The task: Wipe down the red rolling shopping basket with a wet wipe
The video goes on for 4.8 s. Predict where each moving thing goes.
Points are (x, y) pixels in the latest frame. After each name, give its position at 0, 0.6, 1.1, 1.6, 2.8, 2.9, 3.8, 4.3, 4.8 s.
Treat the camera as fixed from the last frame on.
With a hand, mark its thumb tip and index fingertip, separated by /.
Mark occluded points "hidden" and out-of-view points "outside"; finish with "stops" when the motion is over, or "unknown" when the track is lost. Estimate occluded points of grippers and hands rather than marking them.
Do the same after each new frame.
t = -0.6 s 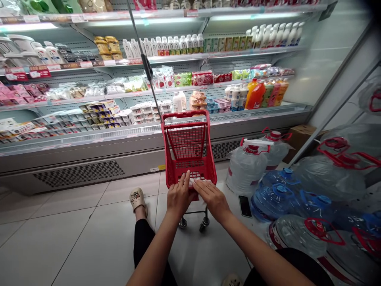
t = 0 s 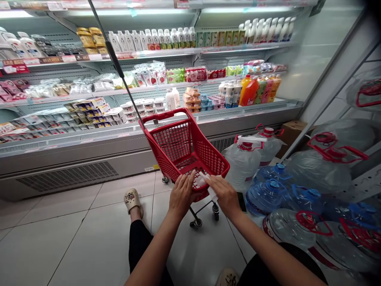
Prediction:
red rolling shopping basket: (186, 156) (184, 162) (186, 159) (189, 162) (196, 166) (198, 164) (195, 165) (198, 164) (194, 163)
white wet wipe: (202, 182) (223, 175) (211, 180) (226, 181) (212, 177) (198, 175) (224, 179) (177, 171) (230, 180)
left hand: (196, 190)/(196, 172) (189, 185)/(191, 168) (199, 188)/(200, 169) (174, 174)/(175, 157) (167, 178)/(171, 156) (169, 179)/(172, 155) (165, 174)/(168, 154) (165, 173)/(168, 155) (164, 173)/(165, 154)
right hand: (218, 190)/(204, 178) (237, 186)/(225, 172) (221, 191)/(209, 175) (237, 187)/(226, 173) (219, 177)/(210, 167) (202, 173)/(195, 164) (232, 183)/(223, 167) (184, 178)/(173, 162) (242, 190)/(231, 172)

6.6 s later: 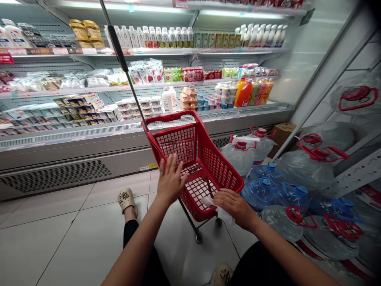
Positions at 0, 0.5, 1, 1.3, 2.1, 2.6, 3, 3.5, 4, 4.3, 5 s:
red rolling shopping basket: (192, 164) (189, 161) (190, 159) (187, 162) (181, 164) (183, 163) (188, 163) (187, 164) (187, 164) (187, 164) (182, 161)
white wet wipe: (217, 207) (222, 190) (206, 200) (208, 184) (190, 211) (191, 175) (190, 185) (206, 167) (225, 146) (198, 173) (187, 182)
left hand: (187, 174)/(183, 162) (189, 178)/(190, 164) (198, 187)/(195, 170) (191, 196)/(191, 176) (177, 194)/(177, 174) (176, 196)/(175, 175) (185, 197)/(176, 173) (178, 196)/(174, 175) (177, 196)/(174, 176) (176, 195)/(173, 176) (179, 191)/(173, 172)
right hand: (224, 206)/(211, 204) (232, 191)/(219, 187) (217, 201)/(200, 195) (221, 183)/(208, 182) (192, 207)/(177, 207) (205, 179)/(191, 170) (202, 186)/(190, 181) (217, 169)/(205, 163) (242, 151)/(228, 142) (211, 177)/(199, 169) (199, 186)/(186, 178)

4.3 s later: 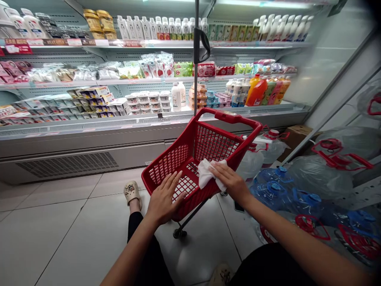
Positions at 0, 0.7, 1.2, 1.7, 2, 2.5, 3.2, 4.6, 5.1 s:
red rolling shopping basket: (198, 162) (192, 159) (194, 160) (197, 156) (201, 157) (202, 154) (207, 154) stops
white wet wipe: (208, 172) (196, 181) (214, 158) (203, 199) (205, 180) (214, 185) (210, 193) (203, 213) (212, 219)
left hand: (184, 193)/(182, 173) (188, 189)/(182, 170) (191, 188)/(183, 168) (201, 186)/(191, 165) (186, 196)/(184, 172) (194, 191)/(188, 170) (209, 203)/(208, 182) unknown
right hand: (221, 177)/(210, 168) (209, 186)/(195, 177) (225, 160)/(214, 151) (204, 202)/(190, 193) (216, 181)/(204, 174) (228, 198)/(214, 185) (217, 193)/(214, 192) (225, 193)/(218, 188) (219, 198)/(214, 194)

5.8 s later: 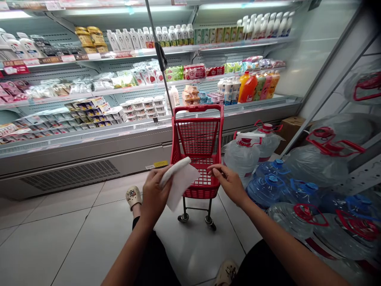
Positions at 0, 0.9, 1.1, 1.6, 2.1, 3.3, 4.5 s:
red rolling shopping basket: (196, 153) (200, 149) (199, 149) (195, 150) (188, 155) (192, 156) (189, 151)
white wet wipe: (179, 180) (178, 174) (172, 172) (210, 185) (171, 157) (162, 148) (191, 171)
left hand: (175, 180)/(176, 171) (167, 181)/(178, 175) (172, 180)/(179, 176) (202, 198)/(214, 189) (163, 168)/(173, 156) (154, 160)/(165, 150) (185, 186)/(196, 174)
right hand: (213, 170)/(208, 170) (202, 175)/(200, 172) (201, 175)/(199, 172) (211, 167)/(215, 152) (215, 166)/(218, 151) (201, 177)/(209, 158) (204, 171)/(204, 156)

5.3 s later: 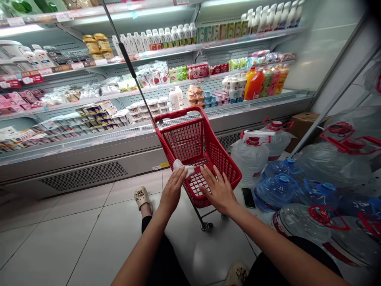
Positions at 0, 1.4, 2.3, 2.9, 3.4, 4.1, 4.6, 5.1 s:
red rolling shopping basket: (196, 156) (203, 156) (207, 154) (209, 154) (209, 156) (206, 156) (201, 155) (201, 156)
white wet wipe: (183, 168) (178, 179) (189, 184) (211, 189) (231, 184) (227, 183) (220, 183) (216, 186)
left hand: (178, 182)/(187, 169) (171, 198)/(180, 183) (189, 195)/(196, 180) (205, 192)/(209, 182) (207, 195)/(202, 172) (196, 193)/(195, 171) (192, 192)/(191, 171) (191, 193)/(192, 173)
right hand: (200, 187)/(201, 168) (205, 181)/(206, 161) (214, 178)/(213, 159) (222, 194)/(217, 193) (234, 203)/(219, 188) (242, 196)/(226, 189) (226, 182)/(226, 182) (228, 187)/(217, 184)

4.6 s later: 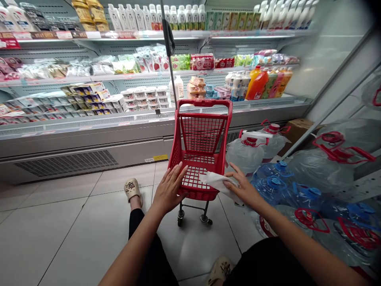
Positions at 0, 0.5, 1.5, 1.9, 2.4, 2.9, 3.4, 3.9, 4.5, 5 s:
red rolling shopping basket: (199, 152) (199, 152) (192, 152) (185, 152) (181, 152) (177, 157) (177, 156) (179, 157) (180, 157) (185, 157)
white wet wipe: (217, 182) (213, 185) (199, 177) (183, 186) (194, 157) (201, 145) (193, 162) (200, 155) (195, 166) (200, 159)
left hand: (186, 190)/(188, 168) (186, 190)/(188, 169) (170, 179)/(170, 163) (176, 173)/(166, 156) (193, 184)/(176, 162) (186, 191)/(175, 170) (184, 194)/(179, 173) (185, 195)/(178, 174) (188, 193)/(179, 173) (192, 189)/(184, 170)
right hand: (223, 182)/(223, 181) (225, 187)/(214, 184) (214, 178)/(200, 176) (194, 192)/(180, 188) (208, 163)/(194, 159) (218, 148)/(204, 145) (209, 165)/(196, 164) (212, 159)/(200, 154) (207, 173)/(194, 166) (212, 164)/(198, 158)

